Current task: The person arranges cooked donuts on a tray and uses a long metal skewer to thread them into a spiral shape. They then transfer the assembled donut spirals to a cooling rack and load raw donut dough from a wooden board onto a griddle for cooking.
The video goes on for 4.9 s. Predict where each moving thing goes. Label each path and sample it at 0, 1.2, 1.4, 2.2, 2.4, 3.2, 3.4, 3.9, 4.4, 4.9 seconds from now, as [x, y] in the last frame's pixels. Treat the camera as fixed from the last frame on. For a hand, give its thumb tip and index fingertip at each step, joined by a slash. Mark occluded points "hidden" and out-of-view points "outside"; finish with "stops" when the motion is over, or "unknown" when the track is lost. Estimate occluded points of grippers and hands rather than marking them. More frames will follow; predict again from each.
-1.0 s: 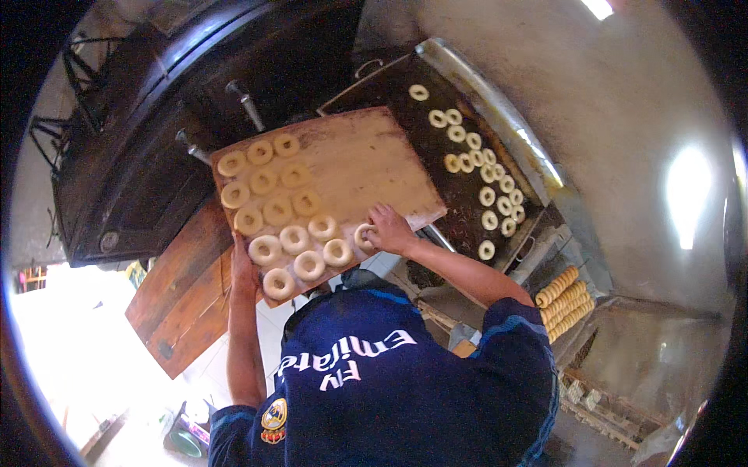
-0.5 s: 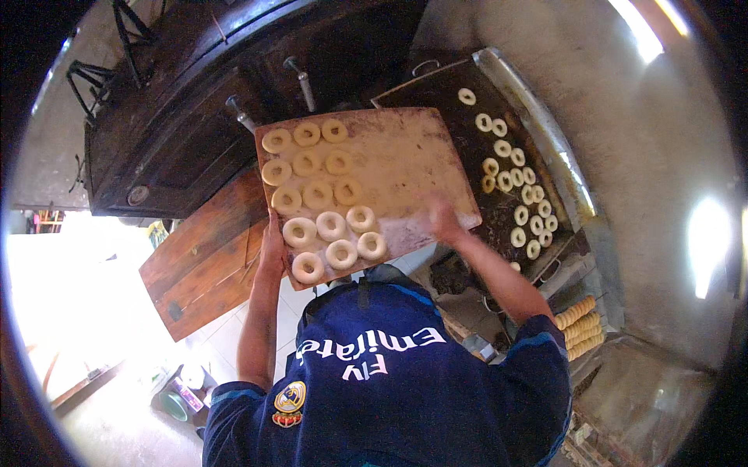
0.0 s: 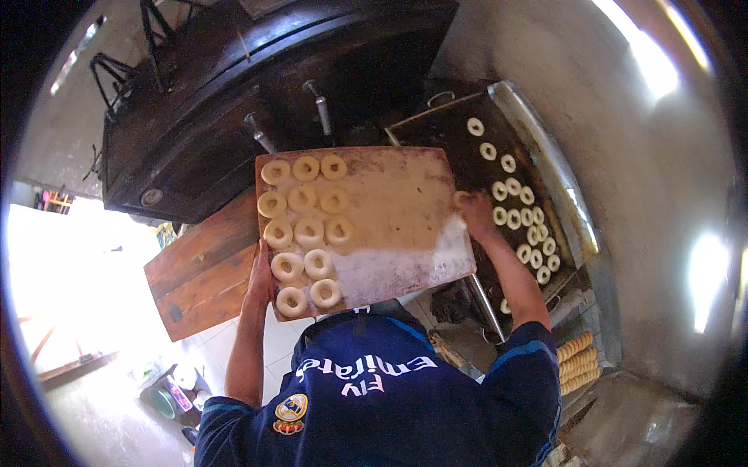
worn wooden board: [362, 228] [376, 232] [360, 235] [360, 235] [366, 236] [365, 229] [377, 220] [359, 227] [379, 218] [365, 222]
raw donut ring: [333, 167] [368, 172] [443, 178] hidden hidden hidden hidden hidden hidden hidden
raw donut ring: [305, 168] [305, 168] [305, 168] [455, 173] hidden hidden hidden hidden hidden hidden
raw donut ring: [276, 173] [276, 173] [276, 173] [276, 173] [276, 173] [479, 183] [484, 178] hidden hidden hidden
raw donut ring: [272, 204] [272, 204] [272, 204] [272, 204] [272, 204] [475, 200] [484, 197] hidden hidden hidden
raw donut ring: [309, 231] [309, 231] [309, 231] [309, 231] [309, 231] [309, 231] [309, 231] [466, 190] hidden hidden
raw donut ring: [318, 264] [318, 264] [318, 264] [318, 264] [318, 264] [318, 264] [318, 264] [469, 206] hidden hidden
raw donut ring: [278, 233] [278, 233] [278, 233] [278, 233] [278, 233] [278, 233] [278, 233] [278, 233] [344, 225] [485, 185]
raw donut ring: [288, 266] [288, 266] [288, 266] [288, 266] [288, 266] [288, 266] [288, 266] [288, 266] [354, 247] [479, 206]
left hand: [260, 240]/[282, 237] [283, 247]/[304, 248] [263, 249]/[286, 248] [262, 250]/[286, 250] [268, 247]/[293, 249] [272, 247]/[289, 245] [294, 233]/[314, 238] [262, 242]/[284, 244] [303, 232]/[317, 241] [275, 230]/[298, 241]
right hand: [460, 211]/[456, 198] [375, 185]/[373, 167] [441, 184]/[446, 174] [447, 181]/[448, 169] [436, 186]/[440, 172] [435, 192]/[436, 177] [360, 251]/[350, 227] [449, 193]/[451, 179] [347, 240]/[345, 221] [410, 230]/[400, 219]

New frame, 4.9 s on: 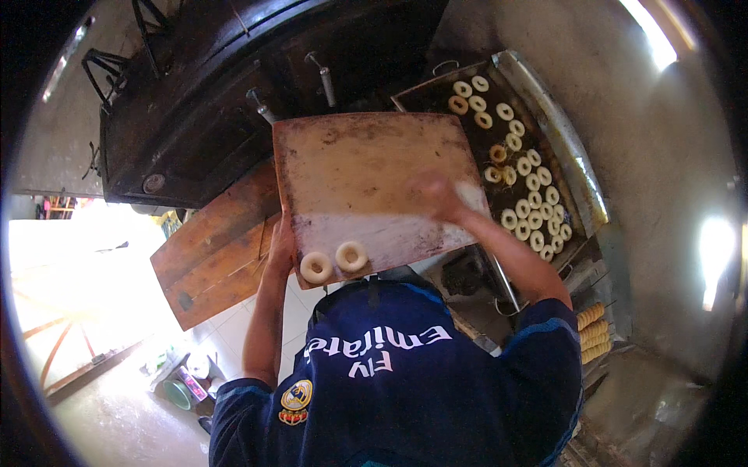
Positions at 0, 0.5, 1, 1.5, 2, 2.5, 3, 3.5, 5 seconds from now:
worn wooden board: [376, 193] [390, 197] [251, 298] [187, 297] hidden hidden hidden hidden [208, 289]
floured board of raw donuts: hidden hidden hidden hidden outside [399, 454] [412, 463] [471, 363] [394, 224]
raw donut ring: [351, 256] [436, 194] hidden hidden hidden hidden hidden hidden hidden
raw donut ring: [316, 267] [423, 202] hidden hidden hidden hidden hidden hidden hidden
left hand: [284, 205]/[308, 216] [299, 219]/[319, 225] [210, 356]/[219, 342] [210, 334]/[203, 327] [303, 275]/[302, 264] [410, 399]/[409, 392] [418, 417]/[407, 409] [372, 335]/[394, 340] [285, 250]/[305, 246]
right hand: [423, 199]/[413, 189] [427, 195]/[419, 184] [408, 231]/[405, 217] [394, 315]/[397, 306] [409, 392]/[418, 388] outside outside [458, 402]/[463, 393] [453, 161]/[447, 150]

